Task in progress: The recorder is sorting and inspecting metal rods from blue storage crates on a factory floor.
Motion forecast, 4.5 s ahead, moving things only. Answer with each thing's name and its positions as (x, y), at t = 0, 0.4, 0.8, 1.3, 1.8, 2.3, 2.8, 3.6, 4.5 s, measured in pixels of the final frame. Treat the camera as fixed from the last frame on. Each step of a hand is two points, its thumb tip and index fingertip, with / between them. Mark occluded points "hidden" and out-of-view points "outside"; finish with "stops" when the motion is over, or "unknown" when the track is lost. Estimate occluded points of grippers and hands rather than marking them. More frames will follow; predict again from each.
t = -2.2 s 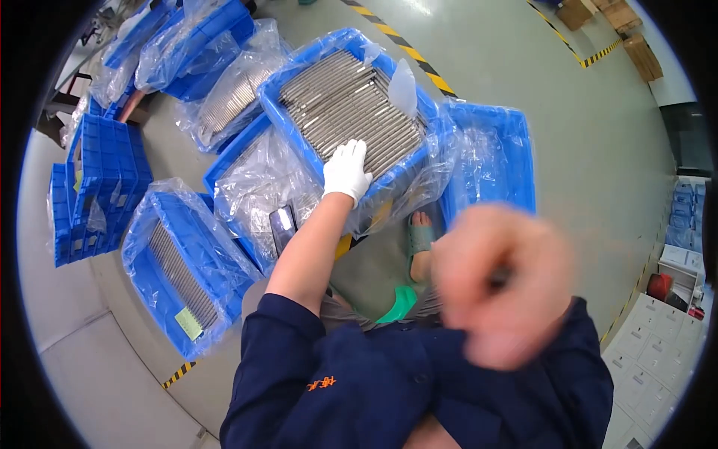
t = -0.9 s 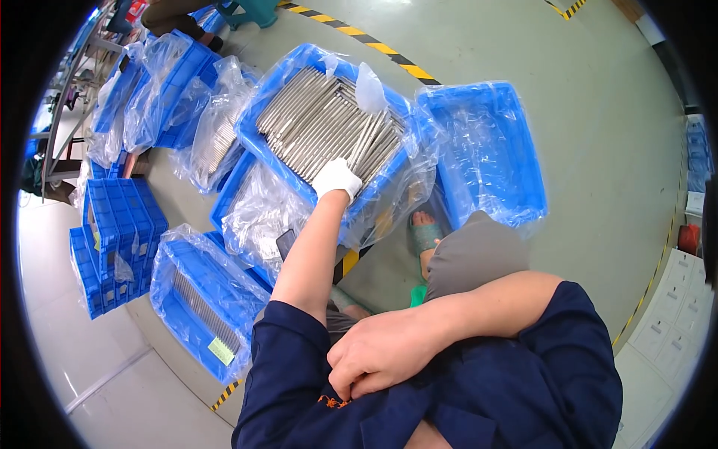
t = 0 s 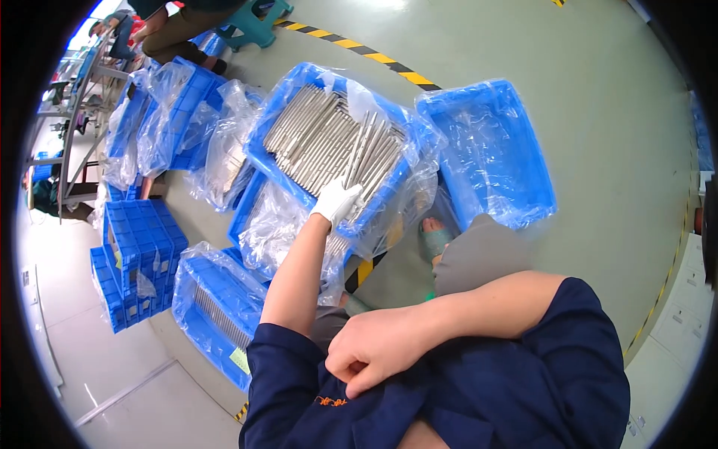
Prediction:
bundle of steel rods: (360, 155) (327, 159) (301, 240) (303, 324) (269, 292) (264, 287) (255, 300) (271, 297) (348, 347)
left hand: (360, 188)/(358, 186) (340, 197)/(342, 192) (319, 309)/(325, 285) (310, 345)/(340, 337) (294, 316)/(307, 307) (287, 307)/(300, 298) (275, 316)/(294, 299) (287, 297)/(308, 298) (382, 367)/(393, 356)
right hand: (354, 390)/(362, 377) (323, 292)/(319, 280) (274, 249)/(258, 238) (284, 319)/(290, 317) (262, 299)/(262, 285) (263, 282)/(259, 277) (272, 191)/(277, 205) (264, 292)/(272, 294) (323, 348)/(321, 337)

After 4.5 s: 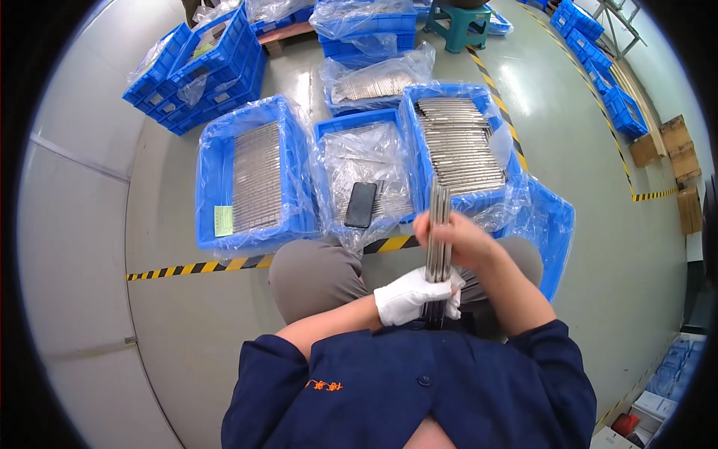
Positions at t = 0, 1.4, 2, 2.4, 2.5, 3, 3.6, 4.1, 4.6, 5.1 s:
bundle of steel rods: (439, 253) (390, 164) (389, 169) (394, 170) (395, 172) (396, 173) (409, 193) (410, 197) (418, 197) (428, 217)
small metal ring gauge: hidden (457, 131) (454, 142) (471, 155) (471, 155) (465, 156) (466, 154) (467, 153) (484, 151) (464, 160)
left hand: (454, 287)/(457, 289) (393, 192)/(397, 198) (391, 198)/(392, 203) (389, 202)/(386, 204) (389, 203)/(386, 204) (390, 205)/(388, 205) (397, 214)/(405, 218) (402, 219)/(406, 224) (404, 218)/(401, 229) (410, 235)/(405, 247)
right hand: (427, 236)/(415, 233) (459, 131)/(449, 116) (454, 153)/(448, 130) (473, 165)/(462, 140) (470, 167)/(459, 142) (462, 172)/(453, 146) (466, 162)/(454, 145) (469, 163)/(458, 144) (478, 161)/(468, 143) (464, 169)/(454, 153)

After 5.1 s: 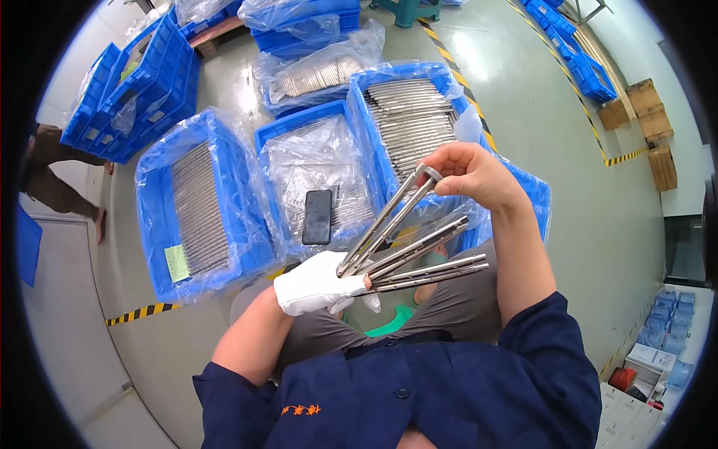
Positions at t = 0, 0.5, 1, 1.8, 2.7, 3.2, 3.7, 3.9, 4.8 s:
bundle of steel rods: (395, 251) (401, 255) (400, 253) (367, 217) (342, 192) (331, 192) (339, 196) (339, 197) (351, 205)
small metal ring gauge: (433, 175) (436, 172) (472, 139) hidden hidden hidden (418, 149) (423, 151) (441, 171)
left hand: (376, 282)/(373, 286) (381, 285)/(376, 294) (378, 290)/(370, 290) (324, 200)/(361, 216) (350, 220)/(361, 222) (346, 225)/(349, 233) (348, 227)/(350, 233) (352, 230)/(352, 243) (346, 243)/(348, 253)
right hand: (434, 189)/(419, 166) (442, 185)/(421, 162) (464, 154)/(454, 133) (364, 207)/(373, 206) (388, 192)/(378, 179) (388, 203)/(371, 195) (421, 150)/(403, 131) (417, 157)/(408, 134) (442, 193)/(427, 156)

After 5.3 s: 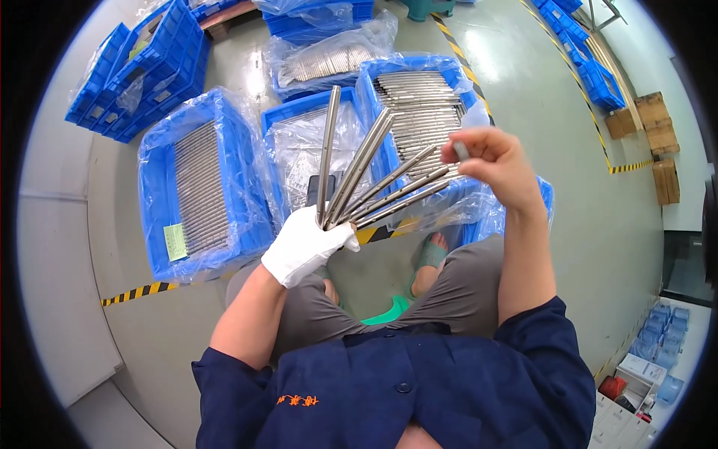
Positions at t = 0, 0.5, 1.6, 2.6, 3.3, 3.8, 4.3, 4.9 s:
bundle of steel rods: (359, 189) (361, 196) (374, 219) (391, 214) (403, 244) (405, 224) (221, 179) (203, 237)
small metal ring gauge: (461, 152) (436, 162) (432, 166) (447, 158) (440, 167) (476, 116) (482, 118) (479, 121)
left hand: (349, 231)/(349, 240) (351, 235)/(347, 240) (366, 245)/(367, 249) (375, 243)/(359, 266) (388, 269)/(373, 282) (403, 267)/(423, 264) (263, 218)/(267, 208) (174, 250)/(179, 241)
right hand: (451, 172)/(442, 141) (437, 176)/(427, 149) (432, 178)/(419, 154) (446, 166)/(436, 144) (441, 181)/(428, 157) (490, 112)/(475, 104) (490, 115)/(476, 109) (487, 116)/(470, 112)

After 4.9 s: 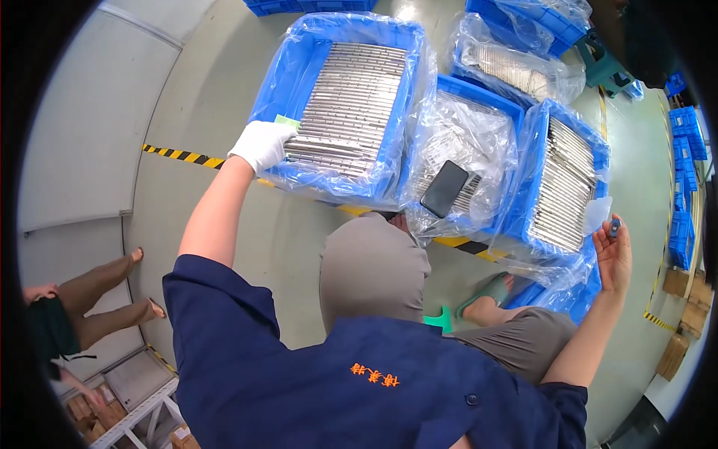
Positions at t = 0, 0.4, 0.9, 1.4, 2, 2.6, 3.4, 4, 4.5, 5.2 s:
bundle of steel rods: (320, 148) (328, 166) (335, 158) hidden hidden hidden hidden hidden hidden hidden
small metal ring gauge: (615, 227) (612, 230) (601, 223) (603, 235) (578, 344) (594, 320) (594, 322) hidden hidden hidden
bundle of steel rods: hidden hidden hidden hidden hidden (563, 156) (567, 161) (569, 185) (506, 315) (473, 315)
left hand: (279, 141)/(290, 136) (303, 163)/(313, 155) (335, 160)/(336, 158) (337, 159)/(336, 156) (559, 170)/(559, 162) (551, 167)/(557, 142) (553, 154)/(550, 145) (565, 152)/(565, 149) (534, 262)/(546, 264) (526, 266)/(538, 263)
right hand: (623, 228)/(613, 213) (619, 231)/(611, 217) (607, 224)/(603, 213) (604, 237)/(603, 225) (572, 363)/(579, 336) (590, 330)/(595, 309) (590, 333)/(596, 311) (610, 298)/(607, 291) (494, 307)/(483, 301) (466, 296)/(454, 302)

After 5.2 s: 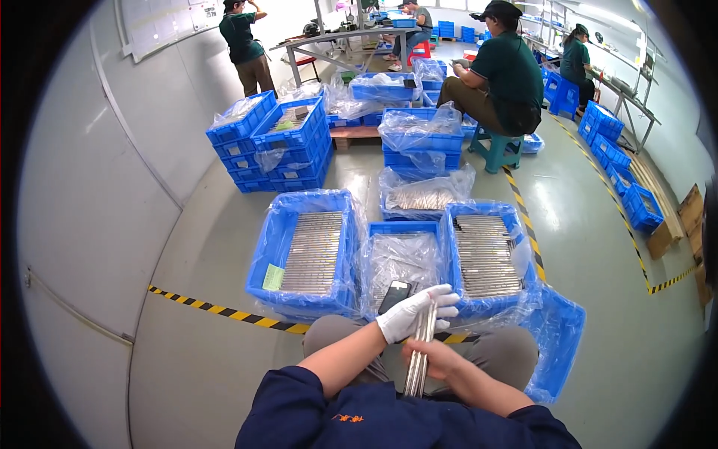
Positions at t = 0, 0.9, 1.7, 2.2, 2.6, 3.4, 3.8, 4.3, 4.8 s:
small metal ring gauge: hidden hidden hidden hidden hidden (478, 244) (498, 247) (483, 260) (482, 256)
bundle of steel rods: (422, 348) (450, 268) (452, 276) (459, 268) (424, 260) (424, 264) (425, 268) (428, 273) (431, 278)
left hand: (433, 293)/(453, 294) (448, 289)/(448, 298) (437, 275)/(455, 292) (439, 278)/(452, 293) (424, 276)/(427, 289) (425, 288)/(425, 297) (419, 290)/(418, 298) (419, 296)/(420, 304) (420, 301)/(420, 306)
right hand: (411, 338)/(407, 347) (448, 261)/(438, 258) (453, 255)/(450, 262) (447, 257)/(447, 262) (461, 269)/(454, 260) (475, 248)/(474, 233) (492, 259)/(487, 241) (481, 274)/(479, 253) (480, 262)/(477, 250)

